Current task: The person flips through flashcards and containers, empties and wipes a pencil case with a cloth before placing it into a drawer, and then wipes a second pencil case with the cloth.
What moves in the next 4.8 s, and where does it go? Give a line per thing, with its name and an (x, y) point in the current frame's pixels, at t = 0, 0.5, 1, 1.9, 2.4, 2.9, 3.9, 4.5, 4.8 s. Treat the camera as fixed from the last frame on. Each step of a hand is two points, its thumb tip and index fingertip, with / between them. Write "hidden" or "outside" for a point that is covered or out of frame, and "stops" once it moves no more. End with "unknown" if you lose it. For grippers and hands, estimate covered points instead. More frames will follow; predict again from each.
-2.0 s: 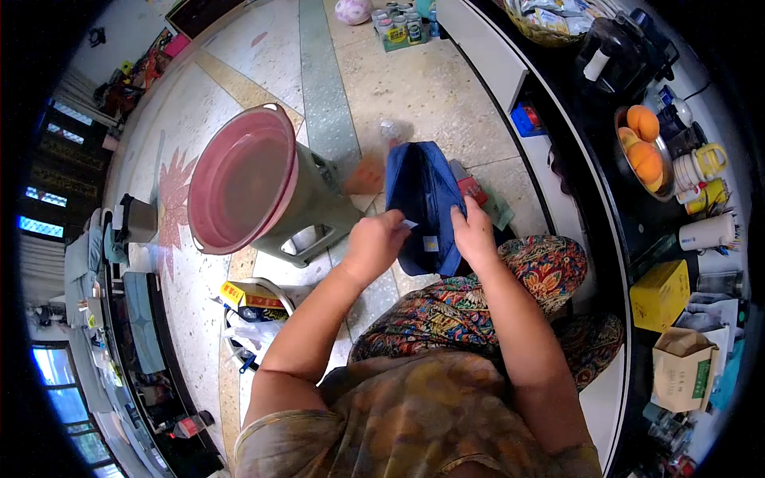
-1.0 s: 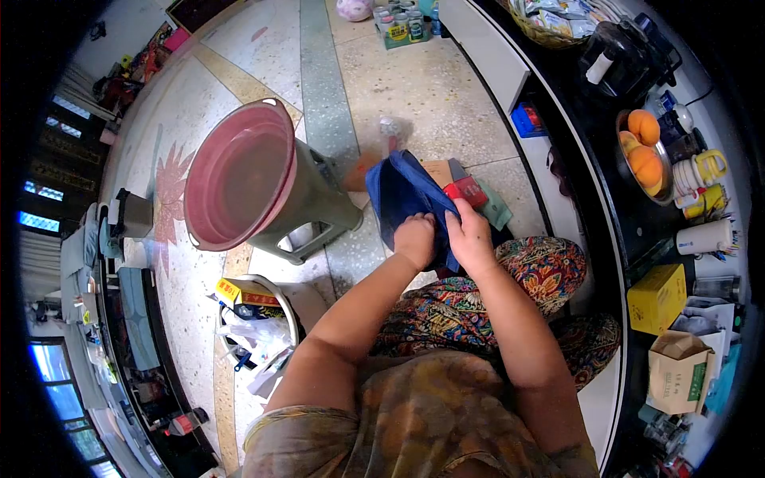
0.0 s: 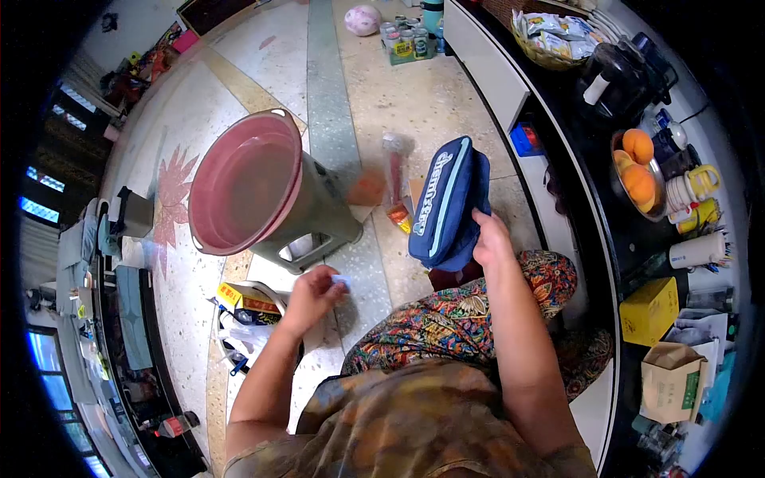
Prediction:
blue "chemistry" pencil case: (449, 203) (534, 203) (558, 234) (500, 203) (490, 203) (495, 203) (491, 190) (451, 158) (449, 167)
small white paper scrap: (341, 282) (401, 272) hidden hidden hidden hidden hidden hidden hidden
small white paper square: (437, 249) (437, 249) (458, 253) hidden hidden hidden hidden hidden hidden
left hand: (339, 284)/(339, 277) (399, 270)/(401, 268) (457, 275)/(451, 265) (307, 270)/(314, 267) (228, 337)/(236, 342) (215, 330)/(217, 333) (484, 209)/(481, 194) (434, 168)/(445, 164) (439, 176)/(445, 170)
right hand: (471, 209)/(471, 197) (561, 219)/(554, 209) (581, 250)/(570, 241) (526, 212)/(521, 201) (515, 207)/(510, 195) (519, 211)/(512, 200) (534, 206)/(512, 199) (477, 243)/(471, 230) (475, 238)/(479, 236)

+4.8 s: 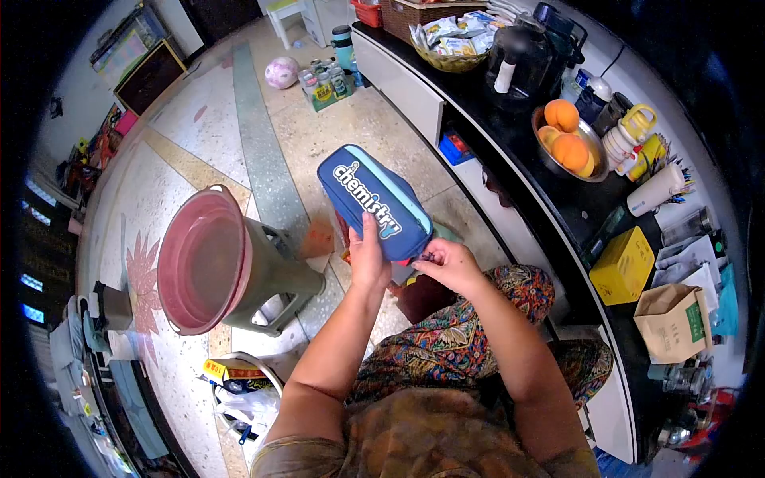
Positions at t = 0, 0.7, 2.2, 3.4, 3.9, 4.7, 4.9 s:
blue "chemistry" pencil case: (374, 203) (401, 225) (390, 259) (402, 251) (422, 234) (482, 211) (484, 207)
left hand: (366, 215)/(372, 207) (395, 233)/(404, 229) (344, 283)/(365, 266) (347, 266)/(356, 247) (372, 259)/(380, 252) (426, 308)/(426, 278) (430, 300)/(427, 283)
right hand: (418, 261)/(423, 258) (414, 269)/(421, 268) (453, 243)/(451, 244) (461, 220)/(463, 210) (480, 210)/(475, 201) (510, 209)/(504, 204) (512, 207)/(505, 203)

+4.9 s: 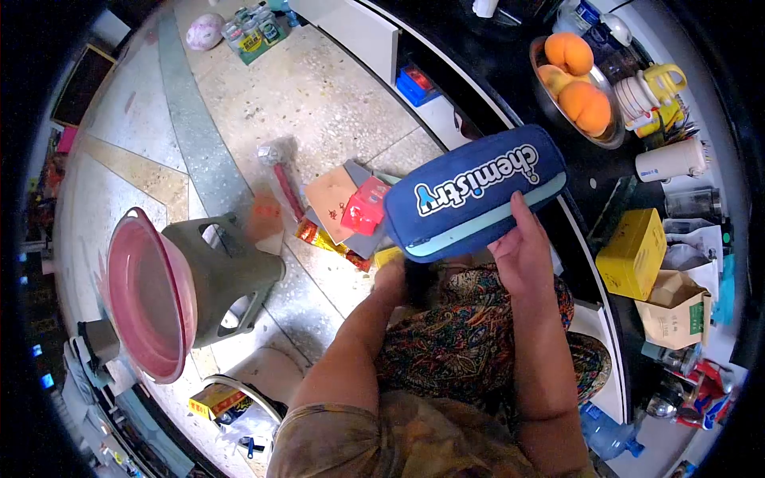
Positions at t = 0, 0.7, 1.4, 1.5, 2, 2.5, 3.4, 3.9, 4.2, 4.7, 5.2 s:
blue "chemistry" pencil case: (475, 192) (452, 204) (417, 249) (420, 252) (467, 205) (494, 199) (498, 199) (471, 221) (430, 249) (496, 224) (645, 339)
maroon cloth: (416, 282) (281, 268) (386, 161) (421, 137) (340, 315) (468, 229) (362, 290) (451, 183) (315, 130) (300, 264) (298, 324)
left hand: (405, 273)/(399, 255) (246, 280)/(269, 238) (392, 183)/(359, 135) (414, 182)/(399, 134) (341, 321)/(341, 297) (444, 282)/(459, 235) (364, 290)/(363, 265) (446, 212)/(441, 163) (293, 114)/(301, 97) (261, 251)/(284, 230) (234, 342)/(274, 281)
right hand: (518, 197)/(504, 184) (486, 204)/(485, 184) (446, 240)/(469, 195) (452, 240)/(475, 194) (513, 214)/(527, 176) (525, 215)/(534, 183) (552, 198)/(531, 177) (517, 200)/(490, 185) (473, 218)/(456, 207) (515, 197)/(475, 201) (671, 326)/(653, 290)

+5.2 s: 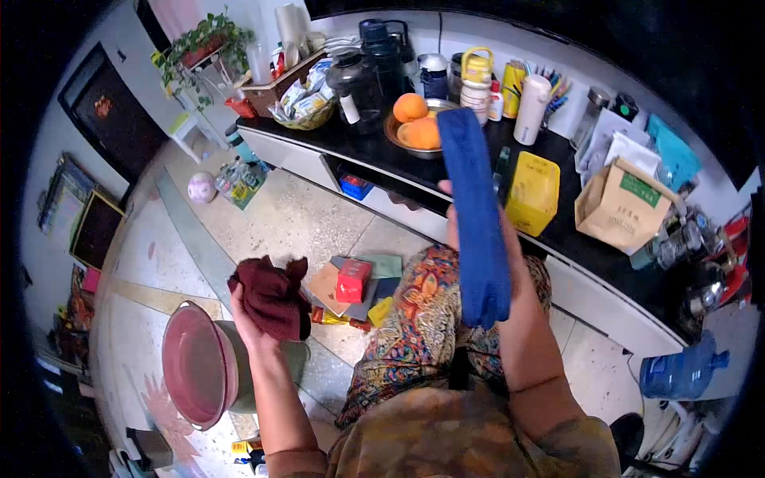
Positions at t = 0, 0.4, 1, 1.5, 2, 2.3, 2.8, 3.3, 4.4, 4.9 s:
blue "chemistry" pencil case: (475, 217) (567, 249) (618, 293) (587, 282) (421, 193) (316, 216) (320, 214) (339, 173) (348, 163) (348, 163)
maroon cloth: (274, 296) (258, 267) (503, 163) (556, 176) (539, 176) stops
navy cartoon pencil case with red zipper: (386, 289) (386, 289) (386, 289) (386, 289) (386, 289) (386, 289) (386, 289) (386, 289) (386, 289) (409, 292)
left hand: (240, 286)/(257, 266) (211, 250)/(247, 203) (525, 121)/(526, 126) (558, 184)/(553, 147) (332, 212)/(372, 214) (297, 233)/(301, 229) (285, 242)/(276, 235) (291, 239)/(282, 228) (335, 288)/(339, 288) (356, 311)/(359, 315)
right hand: (473, 191)/(448, 187) (575, 224)/(551, 211) (621, 271)/(603, 251) (600, 263)/(582, 256) (455, 173)/(447, 170) (340, 206)/(341, 206) (333, 227)/(338, 217) (349, 172)/(353, 171) (401, 254)/(402, 250) (416, 286)/(424, 287)

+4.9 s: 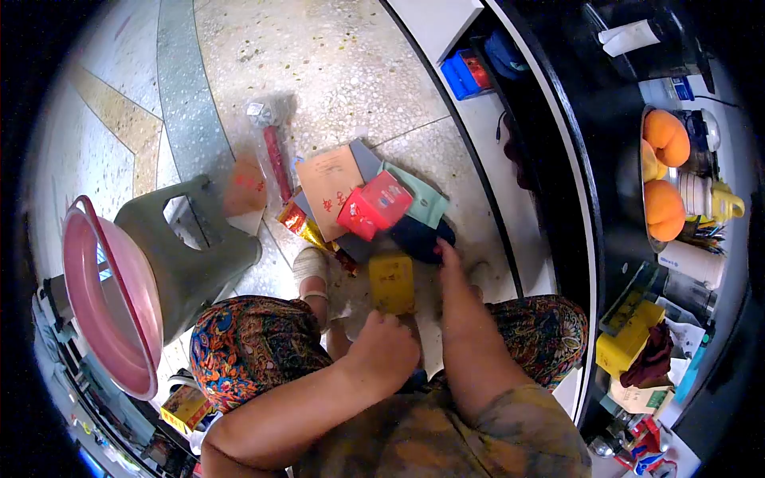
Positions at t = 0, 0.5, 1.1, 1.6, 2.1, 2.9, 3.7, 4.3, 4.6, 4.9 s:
navy cartoon pencil case with red zipper: (423, 238) (429, 239) (472, 286) hidden outside outside (491, 468) (497, 451) (500, 470) (486, 471)
left hand: (401, 355)/(399, 353) (403, 358)/(404, 353) (371, 337)/(360, 323) (288, 273)/(330, 221) (192, 331)/(289, 292) (369, 396)/(325, 314) (442, 399)/(466, 384) (355, 388)/(367, 363) (460, 408)/(494, 407) (457, 404)/(481, 408)
right hand: (438, 241)/(440, 241) (456, 238)/(462, 239) (529, 280)/(529, 264) (563, 438)/(608, 422) (406, 465)/(396, 473) (531, 394)/(523, 360) (555, 367)/(543, 333) (546, 360)/(538, 322) (544, 372)/(538, 337) (536, 375)/(528, 344)

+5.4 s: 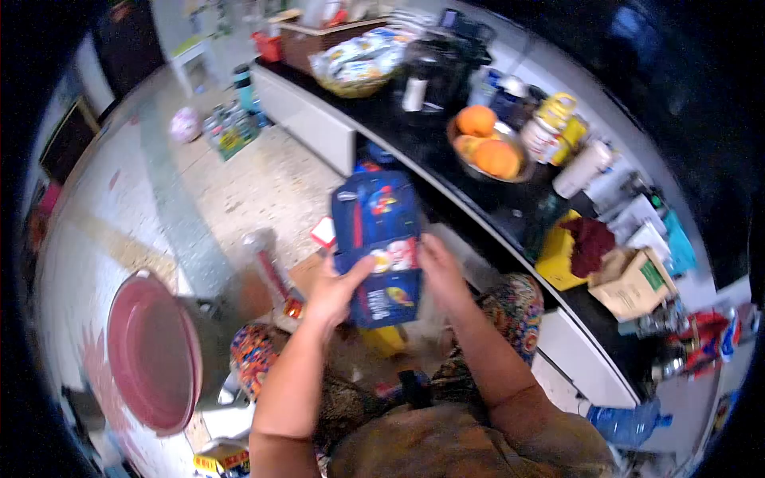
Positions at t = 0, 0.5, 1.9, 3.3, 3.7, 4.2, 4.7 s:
maroon cloth: (589, 244) (587, 241) (431, 208) (402, 271) (405, 246) (381, 244) (380, 259)
navy cartoon pencil case with red zipper: (378, 249) (359, 241) (393, 263) (335, 224) stops
left hand: (371, 258)/(366, 246) (356, 245)/(356, 240) (388, 266)/(389, 252) (310, 222)/(325, 214) (300, 229)/(332, 218) (307, 233)/(340, 221) (304, 234)/(339, 221)
right hand: (419, 248)/(413, 235) (586, 237)/(608, 215) (446, 232)/(436, 212) (413, 270)/(400, 247) (411, 240)/(402, 219) (384, 255)/(376, 236) (383, 258)/(375, 238)

